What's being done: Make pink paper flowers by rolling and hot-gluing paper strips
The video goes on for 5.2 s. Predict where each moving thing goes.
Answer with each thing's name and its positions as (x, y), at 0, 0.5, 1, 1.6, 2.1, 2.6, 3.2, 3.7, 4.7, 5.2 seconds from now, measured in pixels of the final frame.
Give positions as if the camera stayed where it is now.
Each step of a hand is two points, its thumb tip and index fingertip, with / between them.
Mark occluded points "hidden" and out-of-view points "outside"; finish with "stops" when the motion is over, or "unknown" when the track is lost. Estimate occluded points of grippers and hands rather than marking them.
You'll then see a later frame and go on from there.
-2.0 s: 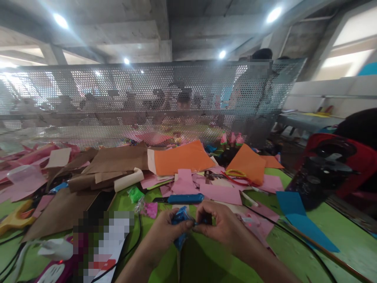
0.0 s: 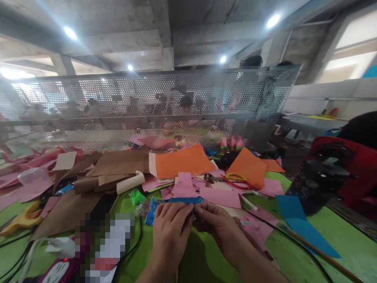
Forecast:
left hand: (190, 214)/(195, 206) (190, 215)/(195, 212) (191, 215)/(196, 210) (188, 216)/(197, 210) (187, 217)/(193, 215) (188, 209)/(189, 210) (189, 210)/(187, 216) (187, 208)/(189, 211) (167, 232)/(174, 233) (169, 233)/(172, 236)
right hand: (196, 207)/(196, 214) (197, 204)/(192, 212) (200, 202)/(187, 204) (202, 199)/(185, 207) (203, 199)/(183, 205) (193, 216)/(188, 208) (191, 215)/(196, 216) (194, 209)/(196, 215) (196, 208)/(199, 215) (193, 212)/(196, 219)

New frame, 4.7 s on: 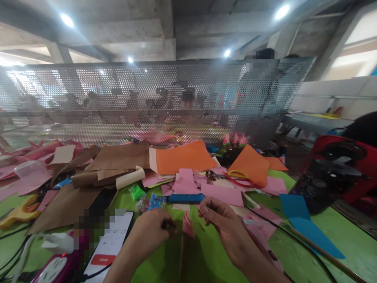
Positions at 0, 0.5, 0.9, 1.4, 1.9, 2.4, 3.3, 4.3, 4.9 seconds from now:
left hand: (168, 229)/(175, 230) (170, 230)/(173, 233) (194, 221)/(193, 218) (190, 214)/(191, 220) (189, 215)/(191, 222) (188, 210)/(187, 223) (192, 217)/(191, 219) (190, 216)/(192, 220) (190, 212)/(189, 215)
right hand: (200, 207)/(202, 214) (196, 210)/(198, 218) (191, 214)/(198, 223) (192, 213)/(200, 223) (192, 214)/(200, 224) (195, 214)/(202, 225) (193, 212)/(201, 223) (193, 211)/(198, 223) (194, 214)/(200, 226)

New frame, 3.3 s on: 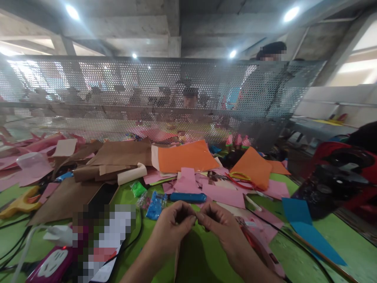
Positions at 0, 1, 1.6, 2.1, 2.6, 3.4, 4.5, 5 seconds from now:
left hand: (195, 217)/(194, 218) (192, 215)/(195, 220) (193, 211)/(192, 214) (197, 216)/(193, 218) (200, 218)/(193, 223) (197, 214)/(191, 220) outside (136, 255)/(145, 249)
right hand: (196, 211)/(204, 223) (197, 211)/(201, 223) (198, 214)/(203, 226) (198, 212)/(205, 222) (195, 219)/(201, 229) (194, 216)/(201, 225) (202, 205)/(206, 216) (203, 207)/(207, 217)

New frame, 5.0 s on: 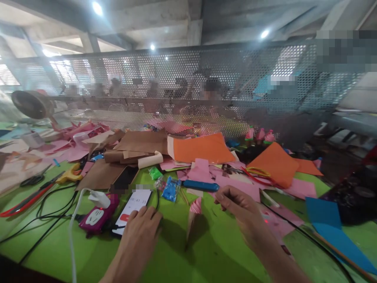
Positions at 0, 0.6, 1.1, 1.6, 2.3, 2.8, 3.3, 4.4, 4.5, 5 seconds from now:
small blue bead: hidden hidden (215, 190) (213, 198) (220, 192) (221, 192) (230, 191) (224, 188) (227, 188) (223, 188)
left hand: (154, 224)/(161, 222) (191, 198)/(192, 200) (213, 184)/(210, 196) (210, 193)/(209, 201) (202, 185)/(207, 201) (202, 184)/(206, 198) (201, 183)/(205, 197) (192, 177)/(197, 190) (192, 177)/(197, 190) (199, 196)/(192, 206)
right hand: (216, 192)/(219, 202) (217, 194)/(220, 204) (217, 194)/(218, 193) (213, 202)/(210, 194) (215, 195)/(216, 191) (221, 191)/(220, 196) (228, 184)/(225, 201) (224, 189)/(221, 184) (227, 188)/(222, 188) (224, 190)/(223, 186)

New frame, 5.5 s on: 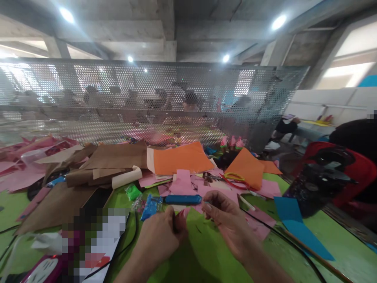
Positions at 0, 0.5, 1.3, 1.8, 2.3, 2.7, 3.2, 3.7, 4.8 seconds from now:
pink paper swirl on brown cone: (180, 222) (176, 207) (178, 211) (182, 215) (182, 215) (182, 215) (176, 209) (177, 210) (196, 220)
left hand: (181, 226)/(176, 223) (192, 212)/(185, 199) (196, 226)/(188, 208) (194, 230)/(191, 210) (195, 230)/(191, 208) (194, 231)/(190, 208) (191, 222)/(185, 197) (190, 223)/(185, 196) (206, 229)/(206, 208)
right hand: (204, 203)/(205, 202) (206, 200)/(207, 204) (199, 207)/(199, 204) (193, 215)/(192, 214) (194, 213)/(193, 213) (197, 211)/(197, 215) (205, 197)/(202, 196) (209, 195)/(209, 206) (210, 200)/(208, 197)

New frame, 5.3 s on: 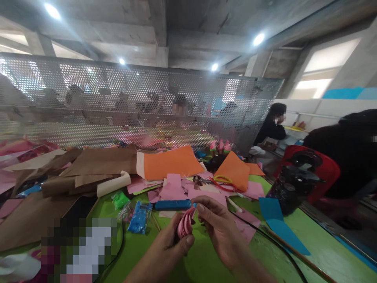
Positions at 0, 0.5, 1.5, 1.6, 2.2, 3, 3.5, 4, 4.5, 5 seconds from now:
left hand: (195, 235)/(195, 212) (195, 233)/(194, 210) (196, 234)/(196, 209) (196, 234)/(196, 209) (190, 231)/(191, 214) (187, 231)/(188, 212) (196, 234)/(194, 209) (195, 241)/(197, 218) stops

